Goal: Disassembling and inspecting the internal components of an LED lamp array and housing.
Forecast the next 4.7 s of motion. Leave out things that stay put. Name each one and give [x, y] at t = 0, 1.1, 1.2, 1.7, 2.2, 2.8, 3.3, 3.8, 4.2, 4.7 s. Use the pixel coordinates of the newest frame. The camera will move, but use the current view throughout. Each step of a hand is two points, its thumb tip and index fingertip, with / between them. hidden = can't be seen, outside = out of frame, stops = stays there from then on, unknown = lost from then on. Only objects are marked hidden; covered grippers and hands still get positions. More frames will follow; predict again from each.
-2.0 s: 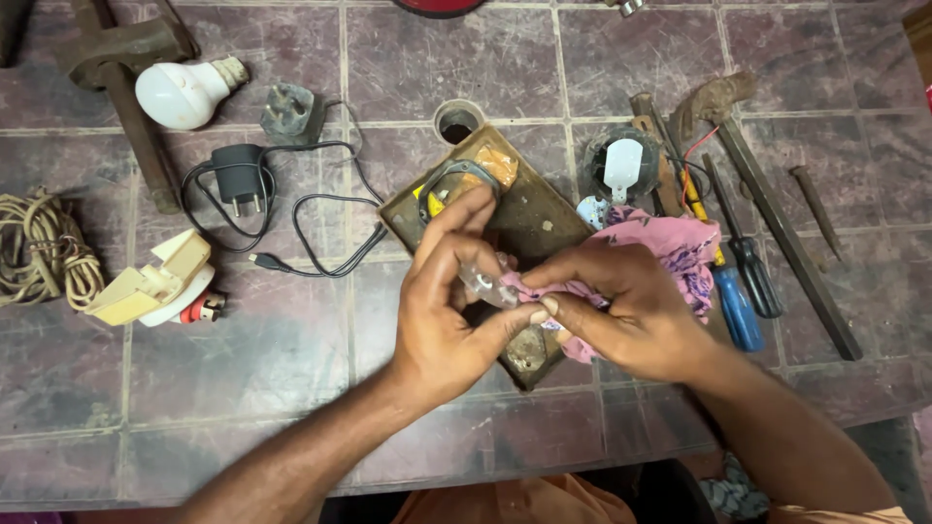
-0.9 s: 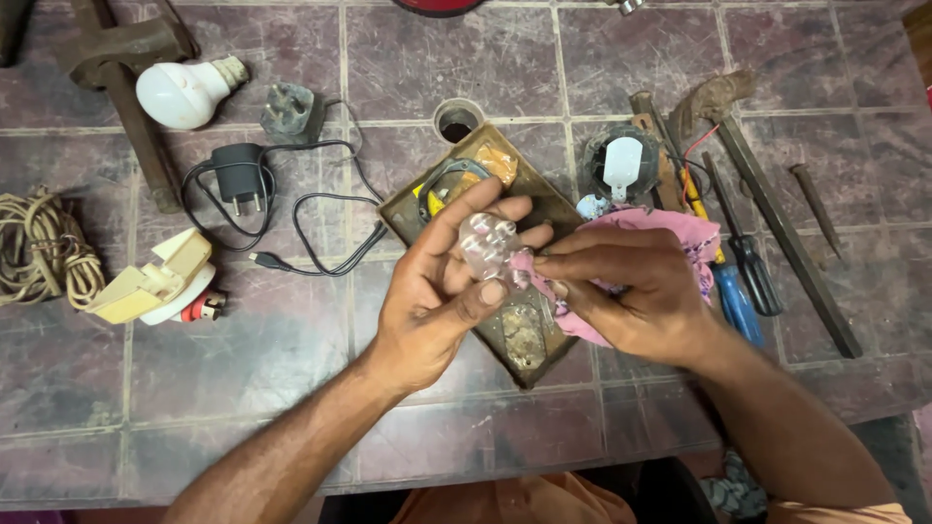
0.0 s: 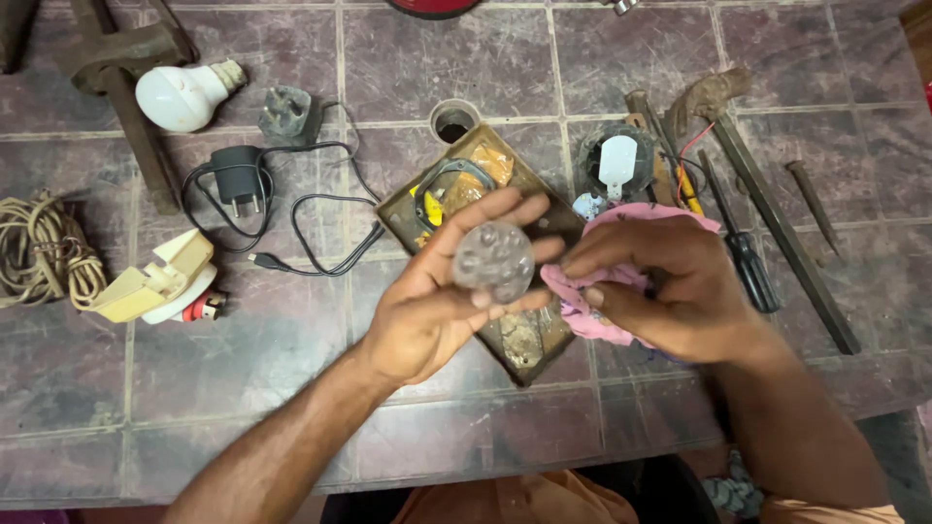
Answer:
clear round multi-lens disc: [494, 262] [491, 259] [493, 259] [509, 260] [498, 260] [468, 239] [482, 278] [492, 286] [481, 286] [464, 284]
pink patterned cloth: [619, 269] [646, 240] [646, 240] [652, 237] [656, 244] [617, 282] [641, 229] [656, 236] [652, 235] [640, 229]
left hand: [489, 300]/[511, 192] [457, 258]/[515, 196] [468, 257]/[516, 198] [514, 288]/[523, 211] [522, 300]/[519, 245] [446, 251]/[470, 179] [444, 235]/[527, 227] [458, 261]/[524, 251] [440, 248]/[519, 253] [399, 230]/[511, 248]
right hand: [591, 295]/[572, 274] [564, 294]/[537, 265] [564, 289]/[537, 263] [568, 296]/[530, 271] [559, 299]/[526, 274] [586, 261]/[560, 233] [576, 290]/[560, 263] [556, 297]/[531, 278] [554, 298]/[530, 280] [568, 265]/[553, 253]

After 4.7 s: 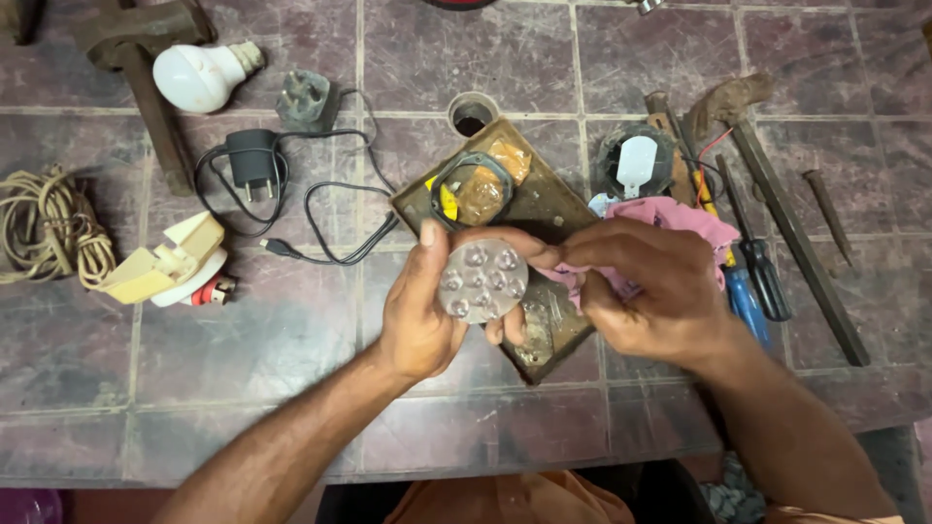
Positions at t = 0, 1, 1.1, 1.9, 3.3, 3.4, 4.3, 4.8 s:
clear round multi-lens disc: [482, 281] [521, 265] [513, 267] [488, 266] [503, 246] [498, 246] [501, 260] [499, 256]
pink patterned cloth: [663, 233] [671, 234] [673, 234] [616, 262] [679, 243] stops
left hand: [420, 224]/[530, 246] [519, 286]/[536, 239] [539, 302]/[536, 233] [442, 220]/[527, 224] [468, 244]/[509, 197] [463, 244]/[503, 196] [536, 322]/[483, 251] [535, 313]/[482, 240]
right hand: [587, 266]/[573, 253] [574, 287]/[551, 275] [574, 285]/[552, 270] [604, 240]/[592, 213] [560, 294]/[541, 275] [563, 297]/[542, 274] [571, 303]/[547, 285] [564, 301]/[544, 282]

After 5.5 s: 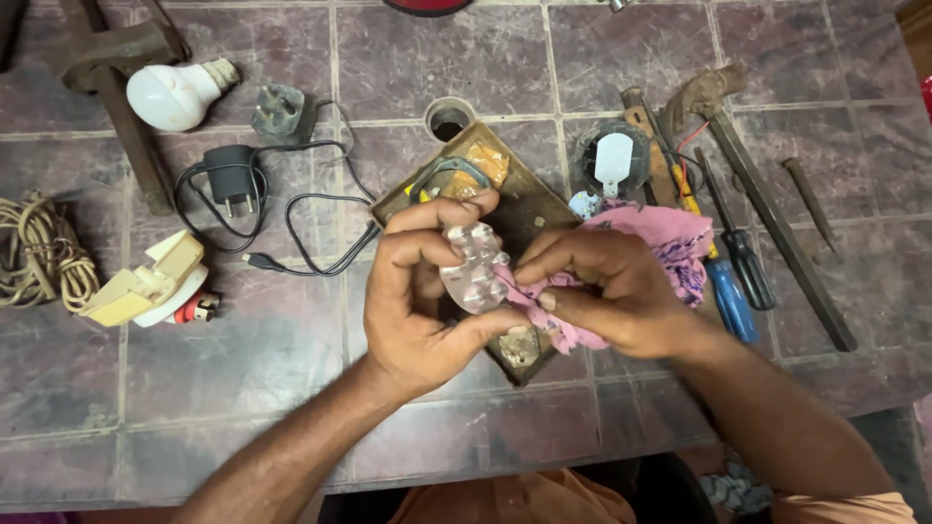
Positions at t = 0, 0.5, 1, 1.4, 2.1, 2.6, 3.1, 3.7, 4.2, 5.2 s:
clear round multi-lens disc: [473, 266] [476, 246] [481, 245] [485, 244] [471, 237] [482, 246] [486, 251] [490, 247] [497, 263] [501, 278]
pink patterned cloth: [652, 240] [656, 240] [655, 235] [659, 234] [656, 233] [656, 240] [629, 284] [605, 288] [612, 294] [625, 301]
left hand: [522, 326]/[458, 262] [512, 292]/[472, 201] [453, 249]/[487, 190] [461, 248]/[491, 186] [447, 240]/[472, 178] [458, 253]/[491, 192] [464, 259]/[500, 199] [462, 244]/[496, 203] [483, 268]/[514, 227] [493, 263]/[510, 233]
right hand: [544, 302]/[528, 284] [531, 283]/[524, 261] [538, 276]/[527, 257] [547, 262]/[548, 255] [548, 274]/[522, 238] [551, 270]/[534, 258] [549, 273]/[536, 261] [580, 251]/[571, 228] [579, 268]/[543, 249] [604, 254]/[580, 256]

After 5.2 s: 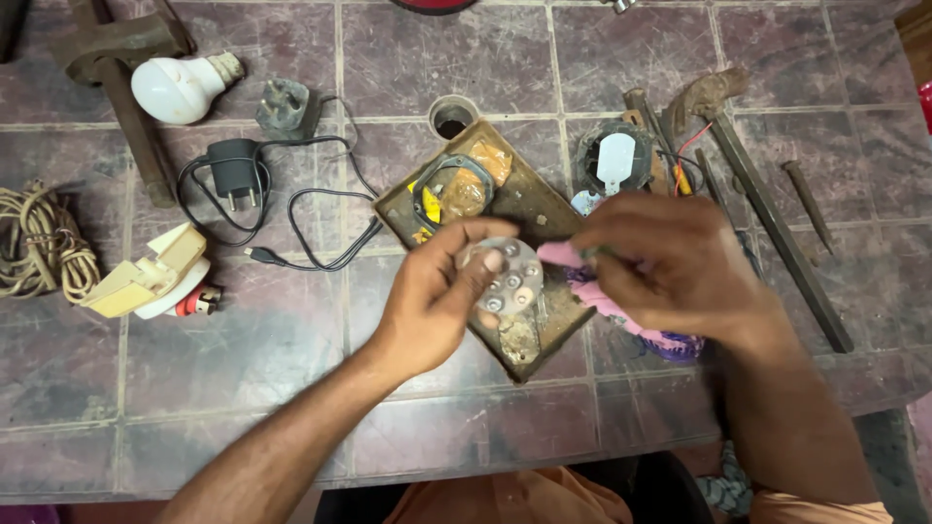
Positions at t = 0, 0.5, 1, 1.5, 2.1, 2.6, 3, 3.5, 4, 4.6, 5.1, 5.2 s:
clear round multi-lens disc: [502, 275] [489, 264] [461, 255] [453, 244] [501, 293] [851, 73] [782, 112] [557, 216] [533, 120] stops
pink patterned cloth: [626, 298] [643, 233] [674, 270] [717, 286] [711, 226] stops
black lamp housing with metal bracket: [613, 159] [613, 159] [613, 159] [613, 159] [613, 159] [613, 159] [613, 159] [613, 159] [613, 159] [632, 140] [615, 155] [569, 191]
left hand: [495, 260]/[511, 231] [508, 281]/[524, 228] [432, 222]/[488, 197] [424, 216]/[475, 196] [543, 340]/[511, 207] [517, 290]/[507, 241] [520, 293]/[515, 255] [495, 271]/[502, 239] [507, 286]/[509, 262] [472, 245]/[464, 199] [449, 216]/[407, 146] [473, 252]/[417, 154]
right hand: [605, 252]/[581, 253] [540, 276]/[536, 263] [685, 202]/[671, 189] [693, 226]/[700, 212] [536, 317]/[511, 296] [900, 75]/[892, 76] [789, 125]/[794, 101] [582, 225]/[579, 198] [552, 115]/[544, 83] [600, 171]/[627, 105] [579, 182]/[620, 76] [549, 219]/[562, 120]

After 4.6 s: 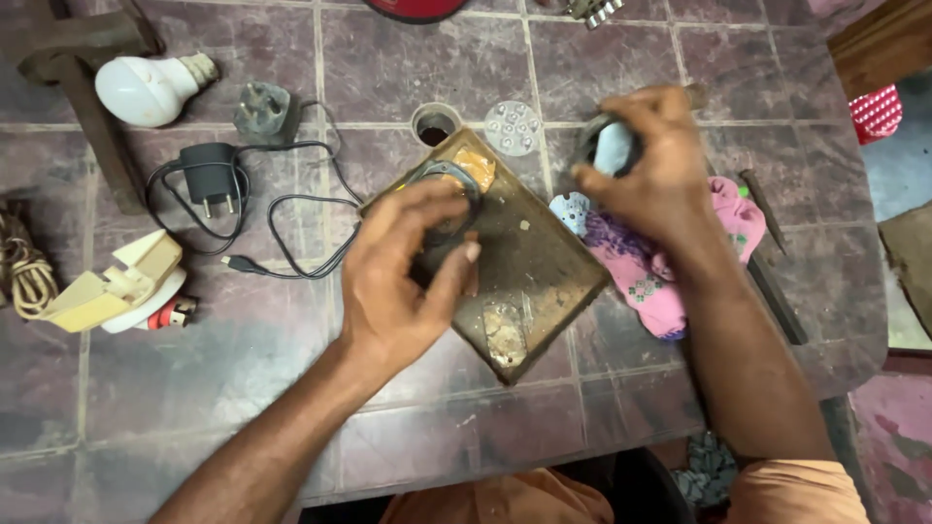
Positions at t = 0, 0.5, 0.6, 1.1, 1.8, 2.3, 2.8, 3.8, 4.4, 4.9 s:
pink patterned cloth: [658, 274] [658, 274] [658, 274] [658, 274] [658, 274] [658, 274] [658, 274] [674, 280] [682, 241] [692, 266]
black lamp housing with metal bracket: [609, 148] [600, 162] [558, 197] [526, 217] [490, 231] [500, 242] [519, 264] [488, 241] [468, 226] [459, 222]
round white LED circuit board: [569, 213] [569, 213] [569, 213] [569, 213] [569, 213] [569, 213] [569, 213] [569, 213] [569, 213] [587, 203]
left hand: [464, 249]/[457, 204] [438, 222]/[397, 151] [462, 257]/[406, 159] [455, 256]/[433, 167] [453, 233]/[479, 191] [485, 287]/[493, 193] [460, 242]/[449, 172] [502, 279]/[483, 211] [464, 242]/[453, 184] [453, 238]/[441, 182]
right hand: [579, 177]/[603, 115] [566, 187]/[604, 87] [536, 224]/[552, 128] [508, 276]/[535, 163] [535, 283]/[534, 209] [552, 257]/[552, 236] [550, 221]/[564, 232] [628, 246]/[605, 199] [664, 169]/[690, 151] [601, 214]/[594, 201]

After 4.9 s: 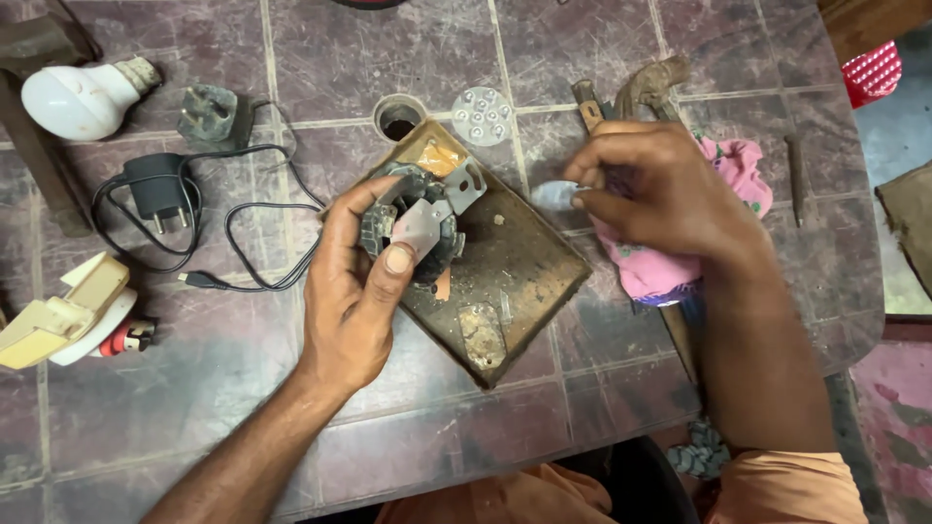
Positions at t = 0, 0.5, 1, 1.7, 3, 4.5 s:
pink patterned cloth: [673, 255] [648, 248] [650, 240] [660, 213] [609, 214] [609, 214]
black lamp housing with metal bracket: [414, 229] [341, 201] [407, 230] [419, 238] [432, 242] [434, 250]
round white LED circuit board: [558, 195] [513, 260] stops
left hand: [405, 247]/[396, 183] [295, 227]/[330, 167] [387, 246]/[391, 185] [406, 259]/[415, 197] [422, 260]/[422, 198] [418, 265]/[413, 205]
right hand: [576, 204]/[568, 191] [599, 256]/[582, 186] [643, 181]/[641, 151] [661, 175]/[648, 162] [742, 134]/[749, 122] [701, 186]/[674, 169]

